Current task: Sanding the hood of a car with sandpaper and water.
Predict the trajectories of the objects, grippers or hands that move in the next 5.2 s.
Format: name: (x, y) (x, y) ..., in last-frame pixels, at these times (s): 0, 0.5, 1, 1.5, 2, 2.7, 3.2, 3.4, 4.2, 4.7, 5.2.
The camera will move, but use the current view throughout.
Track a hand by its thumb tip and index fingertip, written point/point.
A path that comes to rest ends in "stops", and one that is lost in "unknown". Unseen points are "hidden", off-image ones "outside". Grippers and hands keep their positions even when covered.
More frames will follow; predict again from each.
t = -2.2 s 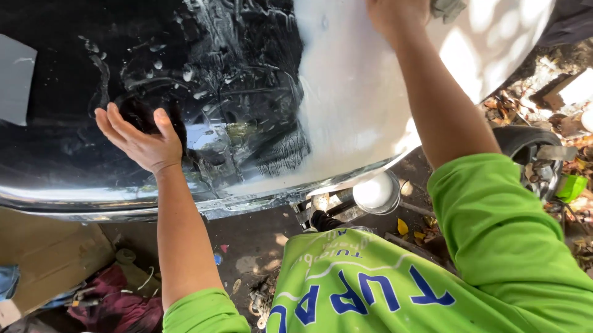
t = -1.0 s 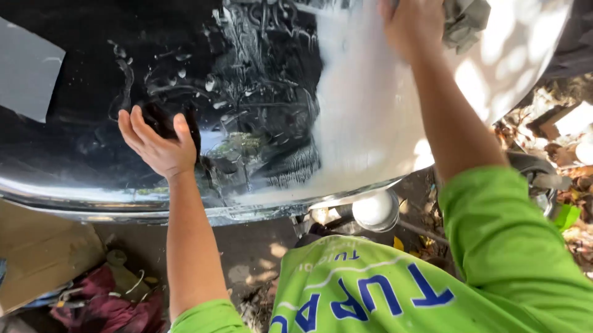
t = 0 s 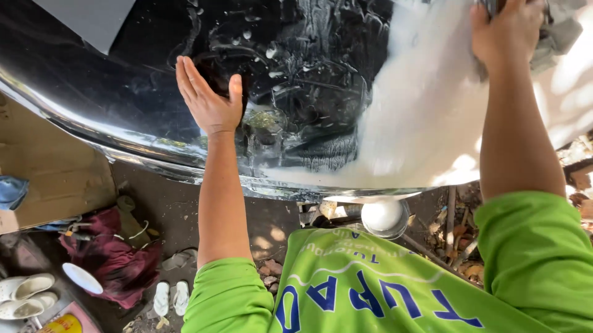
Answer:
sanding block wrapped in sandpaper: (490, 8) (482, 5) (456, 40) (440, 48) (444, 44) (446, 56) (448, 36) (484, 5) outside outside outside
right hand: (473, 23)/outside (462, 33)/outside (438, 69)/(480, 28) (432, 73)/(467, 30) (432, 72)/(468, 29) (437, 78)/(471, 35) (442, 64)/(478, 21) (465, 40)/outside (474, 2)/outside (473, 3)/outside (462, 29)/outside

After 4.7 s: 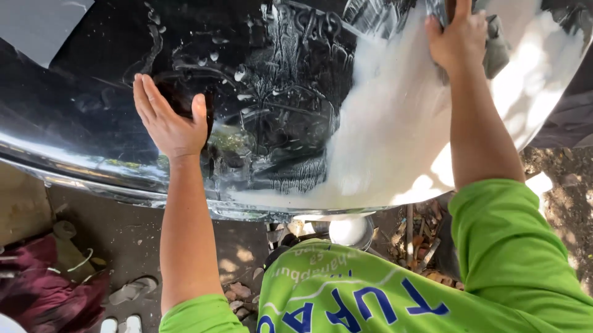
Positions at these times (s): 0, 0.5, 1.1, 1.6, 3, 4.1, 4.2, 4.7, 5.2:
sanding block wrapped in sandpaper: (440, 11) (430, 32) (442, 30) (422, 59) hidden (422, 63) (422, 64) (423, 57) (428, 55)
left hand: (200, 95)/(143, 77) (202, 95)/(144, 78) (203, 91)/(146, 73) (202, 93)/(143, 74) (203, 84)/(151, 69) (319, 100)/(296, 76) (319, 103)/(299, 75) (336, 101)/(318, 71) (294, 88)/(269, 58)
right hand: (426, 35)/outside (419, 59)/(446, 21) (430, 51)/(455, 24) (411, 86)/(439, 50) unknown

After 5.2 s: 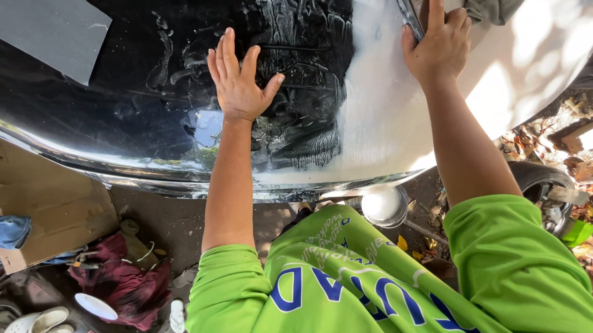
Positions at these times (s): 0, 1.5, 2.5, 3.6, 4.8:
sanding block wrapped in sandpaper: (416, 16) (413, 10) (414, 4) (415, 20) (417, 15)
left hand: (282, 73)/(256, 49) (314, 72)/(290, 52) (251, 14)/outside (264, 77)/(237, 57) (267, 73)/(240, 54)
right hand: (413, 36)/outside (409, 34)/outside (410, 31)/outside (413, 34)/(434, 3) (411, 25)/outside

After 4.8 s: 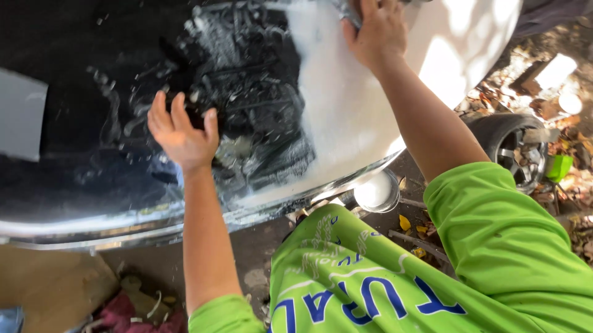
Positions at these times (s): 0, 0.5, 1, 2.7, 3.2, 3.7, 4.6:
sanding block wrapped in sandpaper: (352, 11) outside hidden outside outside outside outside
left hand: (214, 106)/(180, 94) (214, 102)/(178, 90) (214, 104)/(177, 92) (205, 102)/(171, 89) stops
right hand: (349, 22)/outside (345, 8)/outside unknown

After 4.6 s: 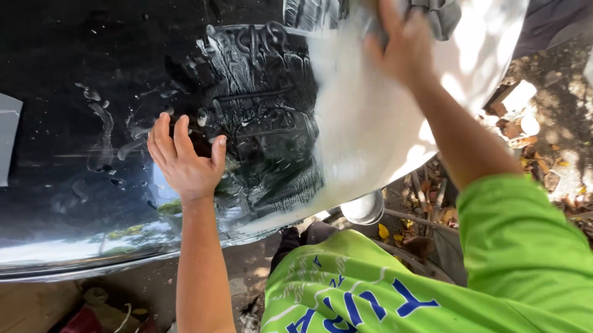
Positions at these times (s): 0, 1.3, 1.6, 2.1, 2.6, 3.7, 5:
sanding block wrapped in sandpaper: (373, 20) hidden (352, 70) (357, 33) (370, 8) hidden (370, 67)
left hand: (221, 134)/(184, 119) (221, 132)/(182, 116) (219, 131)/(179, 115) (223, 129)/(185, 113) (219, 127)/(179, 112) (216, 131)/(175, 120) (221, 121)/(185, 108)
right hand: (368, 48)/(380, 14) (373, 30)/(384, 5) (349, 98)/(358, 59) (356, 59)/(372, 18) (361, 8)/outside unknown

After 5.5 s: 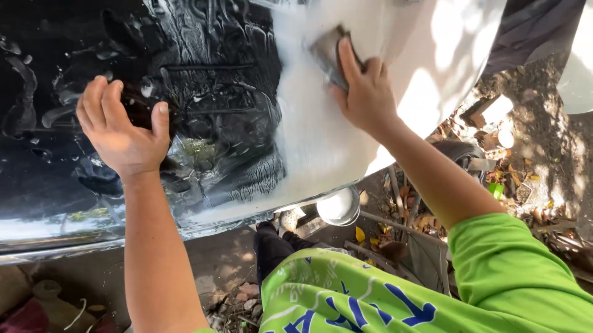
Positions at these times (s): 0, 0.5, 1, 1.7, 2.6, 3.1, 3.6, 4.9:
sanding block wrapped in sandpaper: (335, 56) (347, 13) (362, 58) (358, 75) (363, 97) (365, 53) (374, 43) hidden
crumpled grey rag: (411, 5) (411, 5) (411, 5) (411, 5) hidden hidden hidden (387, 147)
left hand: (161, 105)/(121, 91) (159, 107)/(115, 97) (239, 206)/(199, 196) (282, 303)/(275, 300) (359, 141)/(363, 104) (363, 104)/(366, 70) (368, 94)/(373, 63) unknown
right hand: (335, 77)/(347, 34) (338, 28)/outside (339, 98)/(368, 57) (337, 107)/(365, 68) (368, 174)/(394, 147) (374, 162)/(381, 145) outside (381, 156)/(391, 154)

